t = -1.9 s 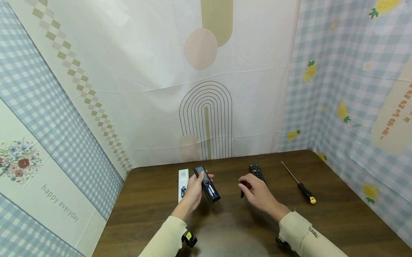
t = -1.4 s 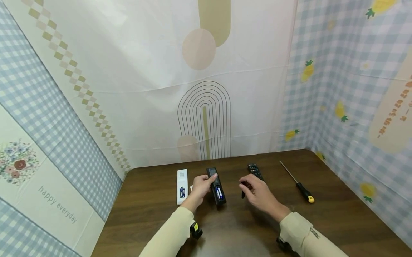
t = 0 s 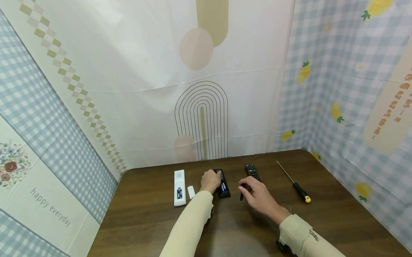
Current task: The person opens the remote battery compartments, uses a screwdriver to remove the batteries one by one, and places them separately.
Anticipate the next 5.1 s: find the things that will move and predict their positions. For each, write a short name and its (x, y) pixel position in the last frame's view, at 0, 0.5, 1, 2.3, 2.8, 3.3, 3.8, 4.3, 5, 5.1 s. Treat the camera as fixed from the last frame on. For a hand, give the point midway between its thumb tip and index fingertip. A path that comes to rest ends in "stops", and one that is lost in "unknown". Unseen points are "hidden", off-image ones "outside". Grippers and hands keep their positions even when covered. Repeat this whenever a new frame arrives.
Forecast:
black battery cover: (243, 192) (242, 194) (242, 197) (242, 190) (239, 197) (237, 194) (236, 191) stops
left hand: (220, 175) (219, 177) (219, 179) (213, 194) (208, 198) (207, 199) (208, 196) (207, 196) stops
right hand: (240, 186) (240, 188) (242, 192) (243, 190) (242, 198) (241, 199) (240, 198) stops

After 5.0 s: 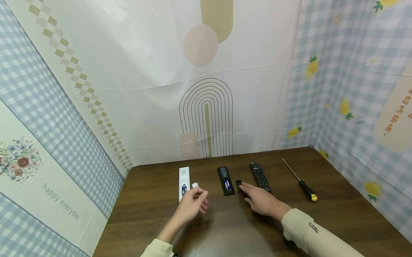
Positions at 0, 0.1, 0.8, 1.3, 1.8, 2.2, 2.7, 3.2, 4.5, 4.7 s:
long black remote with white label: (260, 177) (260, 177) (260, 177) (260, 177) (260, 177) (260, 177) (260, 177) (260, 176) (255, 180) (248, 184)
left hand: (209, 194) (209, 194) (201, 195) (198, 195) (200, 195) (221, 184) (251, 176) (261, 174) (257, 180) (249, 184)
right hand: (244, 192) (245, 192) (259, 184) (264, 185) (269, 184) (271, 183) (275, 183) (277, 185) (271, 183) (272, 184)

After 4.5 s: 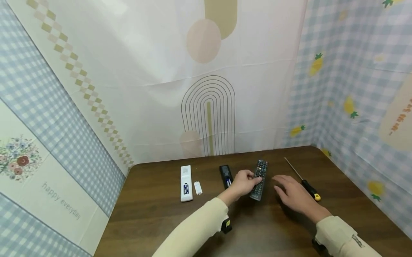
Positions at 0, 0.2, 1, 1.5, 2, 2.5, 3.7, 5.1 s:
long black remote with white label: (259, 180) (251, 184) (225, 190) (224, 188) (217, 188) (213, 187) (218, 187) (216, 185)
left hand: (259, 179) (252, 183) (230, 186) (231, 189) (222, 182) (216, 181) (222, 182) (220, 179)
right hand: (274, 182) (275, 183) (276, 185) (276, 187) (274, 188) (274, 189) (230, 196) (225, 190)

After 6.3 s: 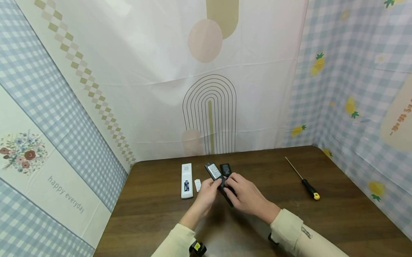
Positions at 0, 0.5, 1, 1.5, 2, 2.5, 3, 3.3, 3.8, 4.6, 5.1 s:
black battery cover: (228, 198) (226, 199) (225, 199) (225, 200) (227, 200) (228, 200) (229, 201) (230, 201) (232, 202) (234, 201) (240, 192)
right hand: (226, 188) (223, 191) (224, 190) (223, 190) (225, 189) (226, 190) (225, 191) (226, 191) (230, 191) (229, 195) (235, 189)

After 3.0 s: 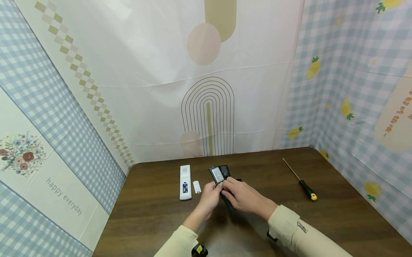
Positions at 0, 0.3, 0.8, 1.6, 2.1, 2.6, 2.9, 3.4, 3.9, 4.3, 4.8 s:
long black remote with white label: (221, 186) (221, 186) (221, 186) (220, 187) (215, 188) (210, 189) (212, 188) (223, 189) (240, 189) (246, 190) (260, 183)
black battery cover: (228, 202) (228, 202) (230, 203) (233, 202) (238, 193) (254, 192) (259, 191) (265, 189) (271, 190) (274, 192) (277, 192)
left hand: (227, 182) (227, 182) (227, 183) (225, 184) (217, 183) (213, 183) (215, 182) (227, 183) (243, 183) (249, 184) (263, 180)
right hand: (224, 192) (224, 192) (228, 192) (228, 196) (234, 190) (250, 189) (255, 188) (262, 185) (269, 186) (271, 187) (275, 187)

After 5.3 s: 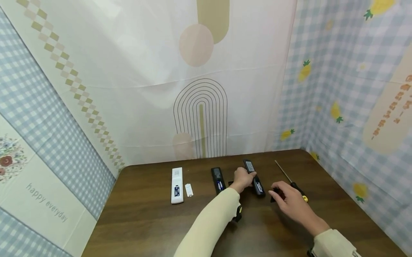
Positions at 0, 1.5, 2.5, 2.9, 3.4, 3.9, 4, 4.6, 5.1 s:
black battery cover: (274, 195) (273, 193) (271, 192) (275, 188) (269, 193) (272, 193) (271, 192) (267, 187) (265, 183)
left hand: (254, 173) (250, 178) (249, 180) (237, 184) (206, 193) (206, 196) (206, 197) (202, 198) (199, 195)

